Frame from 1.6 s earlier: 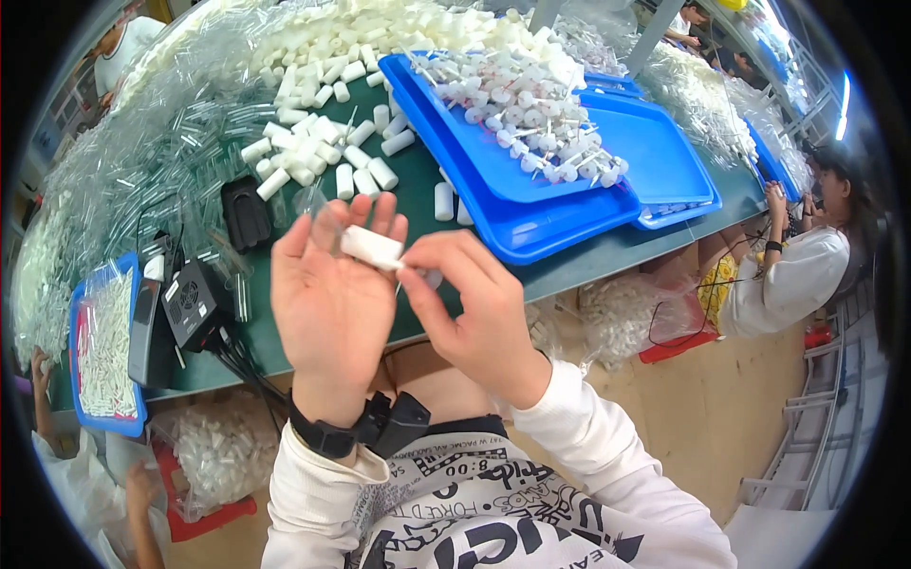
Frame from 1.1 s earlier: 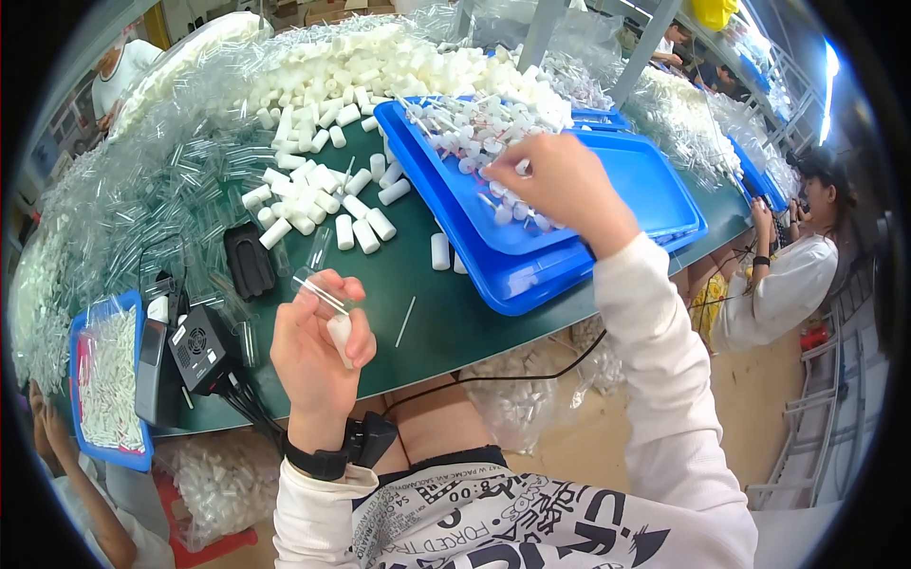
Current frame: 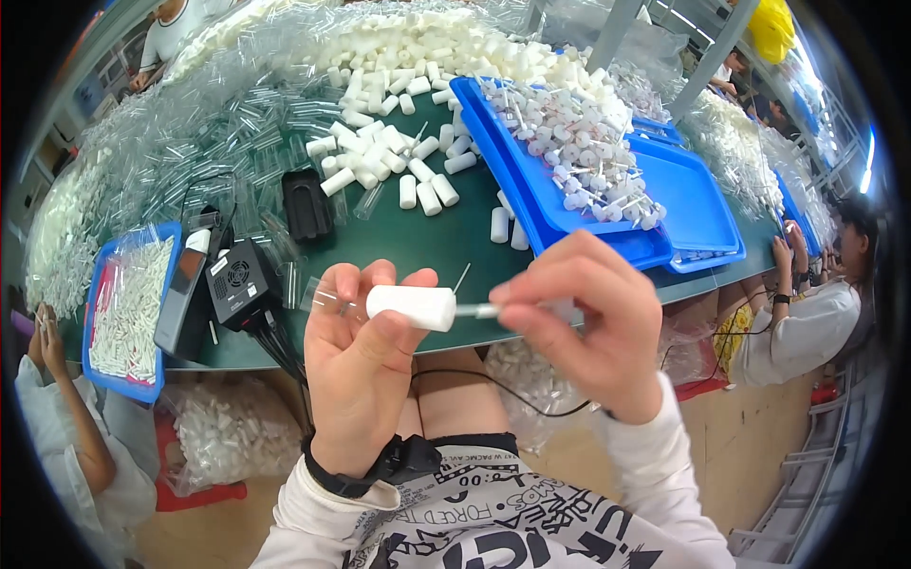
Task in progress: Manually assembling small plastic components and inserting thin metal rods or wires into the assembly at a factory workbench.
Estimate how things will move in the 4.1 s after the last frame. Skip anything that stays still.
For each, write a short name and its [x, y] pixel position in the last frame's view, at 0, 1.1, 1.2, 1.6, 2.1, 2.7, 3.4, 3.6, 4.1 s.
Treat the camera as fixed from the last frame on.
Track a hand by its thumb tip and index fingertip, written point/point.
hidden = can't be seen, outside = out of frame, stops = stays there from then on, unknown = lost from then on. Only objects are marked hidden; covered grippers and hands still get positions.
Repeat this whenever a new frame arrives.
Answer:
white plastic cylinder: [411, 307] [434, 327] [440, 336] [448, 329] [450, 337] [457, 352] [456, 366] [454, 372] [449, 368]
clear plastic tube: [330, 300] [382, 332] [384, 339] [378, 349] hidden hidden hidden hidden hidden
translucent cap with stem and wires: [558, 309] [519, 301] [527, 300] [523, 301] [500, 319] [500, 338] [487, 360] [491, 370] [479, 354]
left hand: [395, 314]/[349, 288] [436, 347]/[381, 336] [448, 355]/[387, 346] [449, 350]/[385, 336] [453, 356]/[403, 357] [461, 370]/[414, 378] [456, 382]/[420, 394] [451, 386]/[408, 392] [452, 384]/[406, 381]
right hand: [507, 306]/[512, 290] [511, 325]/[528, 288] [517, 325]/[536, 294] [515, 320]/[536, 302] [504, 332]/[513, 319] [494, 350]/[496, 303] [480, 377]/[515, 269] [483, 382]/[492, 295] [477, 375]/[471, 344]

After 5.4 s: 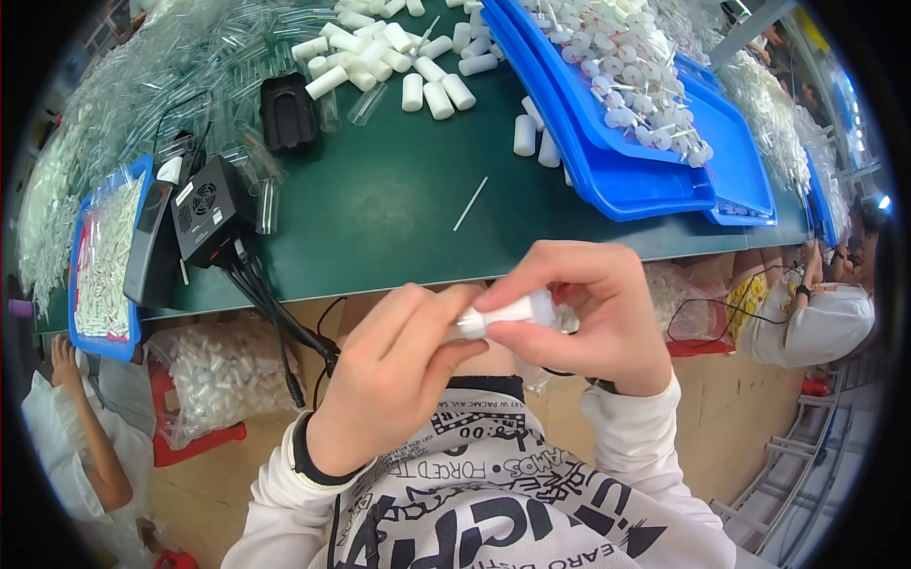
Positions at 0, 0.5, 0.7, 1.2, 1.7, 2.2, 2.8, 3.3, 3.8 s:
white plastic cylinder: [501, 313] [470, 333] [467, 346] [460, 338] [465, 350] [447, 343] [463, 377] [468, 395] [467, 393]
clear plastic tube: [463, 326] [455, 339] [458, 350] [453, 342] [459, 353] [442, 345] [461, 379] [467, 395] [466, 393]
translucent cap with stem and wires: [542, 307] [511, 323] [505, 331] [489, 321] [500, 335] [490, 332] [511, 366] [516, 385] [506, 380]
left hand: [469, 344]/[469, 291] [477, 351]/[470, 302] [480, 357]/[473, 312] [463, 343]/[468, 302] [481, 364]/[472, 311] [461, 358]/[468, 318] [480, 400]/[471, 340] [481, 412]/[475, 353] [477, 411]/[480, 364]
right hand: [506, 333]/[495, 293] [512, 336]/[507, 298] [503, 350]/[504, 303] [493, 341]/[484, 298] [505, 347]/[487, 310] [525, 325]/[543, 291] [503, 391]/[514, 364] [506, 417]/[515, 374] [511, 387]/[507, 379]

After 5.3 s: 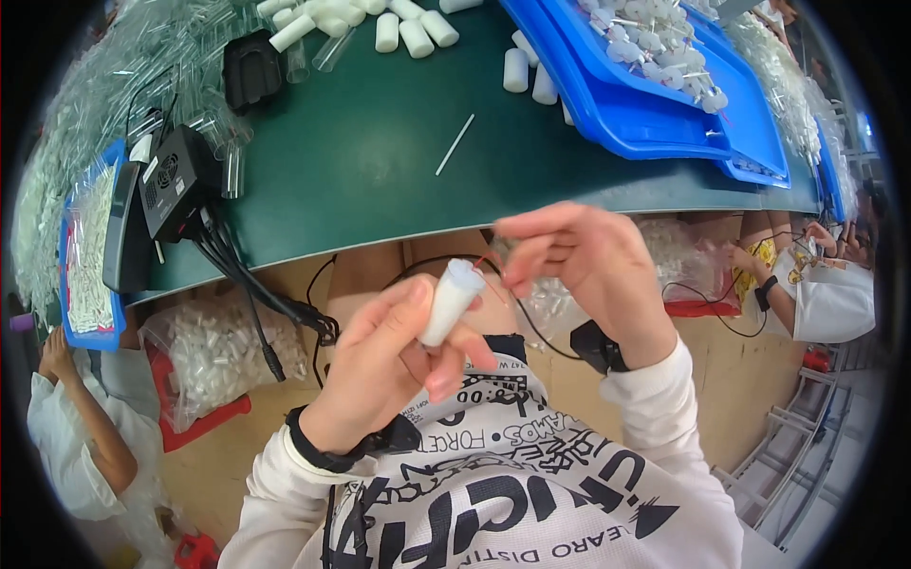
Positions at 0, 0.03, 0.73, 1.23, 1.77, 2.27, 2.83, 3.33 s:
white plastic cylinder: [448, 307] [452, 308] [521, 358] hidden hidden hidden hidden hidden
clear plastic tube: [447, 310] [450, 311] [518, 362] hidden hidden hidden hidden hidden
translucent cap with stem and wires: [464, 276] [468, 277] [538, 334] hidden hidden hidden hidden hidden
left hand: [414, 280]/[474, 301] [416, 278]/[479, 303] [509, 383]/[520, 357] [509, 345]/[498, 317] [455, 344]/[451, 311] [443, 378]/[441, 339] [377, 351]/[381, 315] [57, 387]/[56, 374]
right hand: [544, 252]/[509, 242] [552, 253]/[514, 238] [540, 350]/[516, 334] [580, 257]/[587, 259] [567, 275]/[572, 273] unknown

